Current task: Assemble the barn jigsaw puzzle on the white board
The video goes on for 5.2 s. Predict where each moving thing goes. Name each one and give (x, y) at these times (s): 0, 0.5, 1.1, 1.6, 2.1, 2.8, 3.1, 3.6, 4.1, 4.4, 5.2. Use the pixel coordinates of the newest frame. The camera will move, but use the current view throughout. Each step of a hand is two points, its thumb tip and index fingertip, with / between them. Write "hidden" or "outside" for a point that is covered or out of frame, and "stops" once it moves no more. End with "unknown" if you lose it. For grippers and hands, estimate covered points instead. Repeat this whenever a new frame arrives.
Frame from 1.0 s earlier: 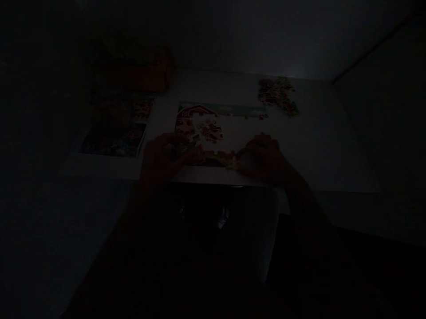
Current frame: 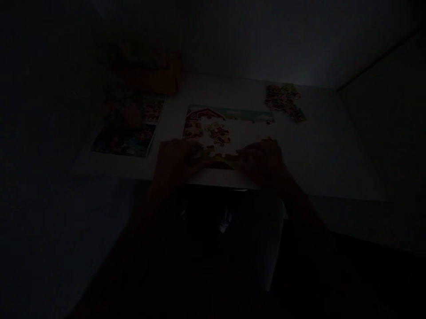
corner jigsaw piece with fence: (269, 140) (269, 140) (269, 140) hidden hidden (268, 145) (270, 145) (270, 147) (273, 166) (275, 163) (273, 162)
edge jigsaw piece with fence: (218, 130) (216, 130) (247, 133) (257, 148) (253, 163) stops
left hand: (208, 160)/(200, 148) (204, 159)/(198, 144) (205, 159)/(197, 142) (212, 158)/(199, 143) (244, 182)/(251, 164) (246, 181)/(247, 164) (247, 180)/(245, 162) (247, 179)/(245, 157) (263, 185)/(264, 159) (263, 184)/(263, 160) (204, 160)/(195, 139)
right hand: (239, 163)/(235, 152) (213, 138)/(213, 125) (241, 131)/(244, 127) (264, 146)/(263, 142) (260, 159)/(258, 158) (268, 151)/(267, 140) (269, 153)/(269, 137) (272, 152)/(270, 140) (274, 172)/(274, 160) (275, 169)/(274, 152) (279, 165)/(279, 155)

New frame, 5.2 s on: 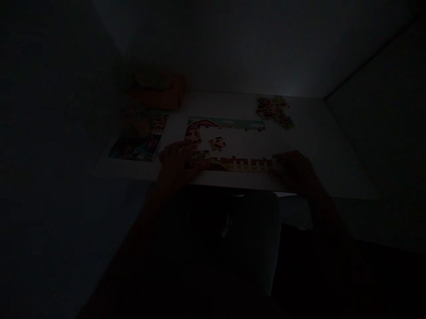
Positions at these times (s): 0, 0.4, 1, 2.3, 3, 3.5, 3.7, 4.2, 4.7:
tan and red jigsaw piece: (194, 136) (194, 136) (194, 136) (192, 138) (192, 138) (180, 130) (180, 131) (185, 129) (187, 131)
left hand: (203, 164)/(195, 146) (203, 165)/(198, 156) (203, 166)/(198, 154) (194, 149)/(185, 135) (192, 145)/(186, 137) (175, 132)/(175, 123) (176, 131)/(176, 129) (181, 133)/(177, 131) (182, 134)/(179, 125)
right hand: (271, 168)/(271, 159) (235, 151)/(233, 139) (227, 149)/(229, 142) (233, 136)/(234, 122) (238, 133)/(239, 121) (239, 133)/(241, 122) (240, 134)/(241, 122) (240, 133)/(242, 122) (241, 130)/(242, 120)

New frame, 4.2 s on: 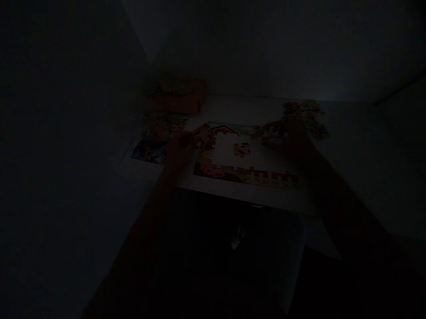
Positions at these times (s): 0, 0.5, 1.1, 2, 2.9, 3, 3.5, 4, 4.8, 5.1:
green jigsaw piece: (258, 133) (259, 131) (260, 131) (259, 130) (264, 126) (266, 123) (289, 112) (292, 137) (280, 143) (279, 143)
right hand: (262, 141)/(264, 129) (263, 138)/(265, 127) (263, 137)/(265, 125) (263, 137)/(265, 126) (266, 134)/(270, 121) (269, 132)/(272, 119) (286, 120)/(297, 106) (291, 146)/(295, 132) (285, 150)/(285, 138) (285, 149)/(281, 140)

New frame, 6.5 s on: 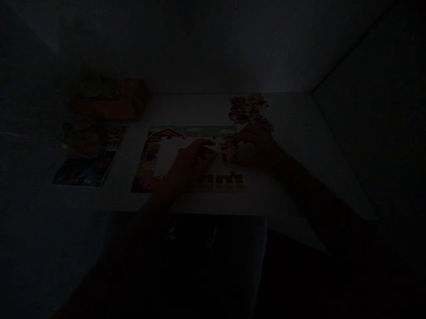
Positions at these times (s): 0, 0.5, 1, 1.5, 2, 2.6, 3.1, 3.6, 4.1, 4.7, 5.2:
cream and brown patched jigsaw piece: (187, 155) (187, 155) (187, 155) (187, 155) (187, 155) (187, 155) (188, 153) (212, 145) (230, 143) (229, 150) (229, 152)
tan and red jigsaw piece: (226, 150) (233, 155) (233, 154) (230, 163) (232, 163) (232, 166) stops
left hand: (214, 156)/(213, 147) (167, 168)/(162, 157) (174, 171)/(169, 161) (196, 182)/(194, 168) (237, 208)/(233, 175) (239, 210)/(234, 176) (185, 159)/(179, 147) (215, 146)/(216, 133) (229, 142)/(222, 136) (225, 158)/(226, 147) (226, 159)/(226, 152)
right hand: (230, 161)/(228, 143) (231, 164)/(239, 144) (234, 164)/(238, 150) (233, 164)/(238, 158) (233, 166)/(226, 150) (234, 171)/(226, 153) (234, 150)/(235, 148) (234, 153)/(235, 146) (235, 151)/(235, 139) (234, 160)/(231, 147) (235, 162)/(231, 151)

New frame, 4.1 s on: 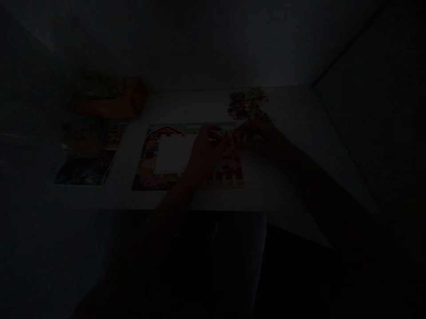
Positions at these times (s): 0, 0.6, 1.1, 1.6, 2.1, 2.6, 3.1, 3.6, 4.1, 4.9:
cream and brown patched jigsaw piece: (230, 139) (229, 146) (229, 148) (230, 149) (229, 150) (226, 147) stops
left hand: (228, 138)/(221, 133) (225, 155)/(225, 143) (226, 156)/(225, 148) (224, 153)/(227, 149) (219, 155)/(221, 143) (153, 168)/(154, 148) (155, 164)/(155, 146) (159, 166)/(153, 144) stops
right hand: (235, 147)/(234, 135) (233, 157)/(230, 144) (235, 158)/(231, 148) (236, 152)/(230, 146) (236, 148)/(231, 140) (243, 134)/(244, 129) (229, 168)/(227, 152) (223, 170)/(226, 153) (225, 168)/(226, 147) (194, 232)/(196, 223)

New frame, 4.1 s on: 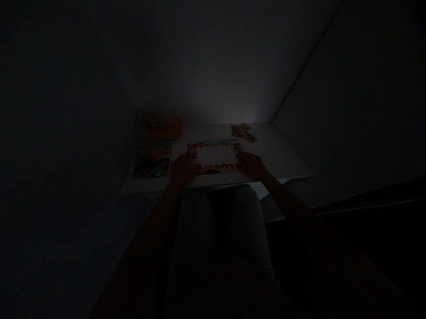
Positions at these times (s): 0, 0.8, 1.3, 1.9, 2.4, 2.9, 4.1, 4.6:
blue, orange and yellow jigsaw piece: hidden (251, 139) (251, 139) (251, 139) (251, 139) (251, 139) (233, 127) (248, 84)
left hand: (198, 165)/(193, 153) (199, 165)/(193, 152) (198, 164)/(193, 152) (198, 165)/(193, 152) (199, 152)/(197, 147) (202, 144)/(202, 145) (197, 136)/(197, 140) (197, 136)/(197, 140)
right hand: (238, 164)/(236, 153) (226, 204)/(225, 201) (228, 207)/(226, 205) (211, 213)/(203, 184) (251, 146)/(257, 145) (251, 140)/(259, 141) (232, 135)/(238, 125) (244, 100)/(256, 79)

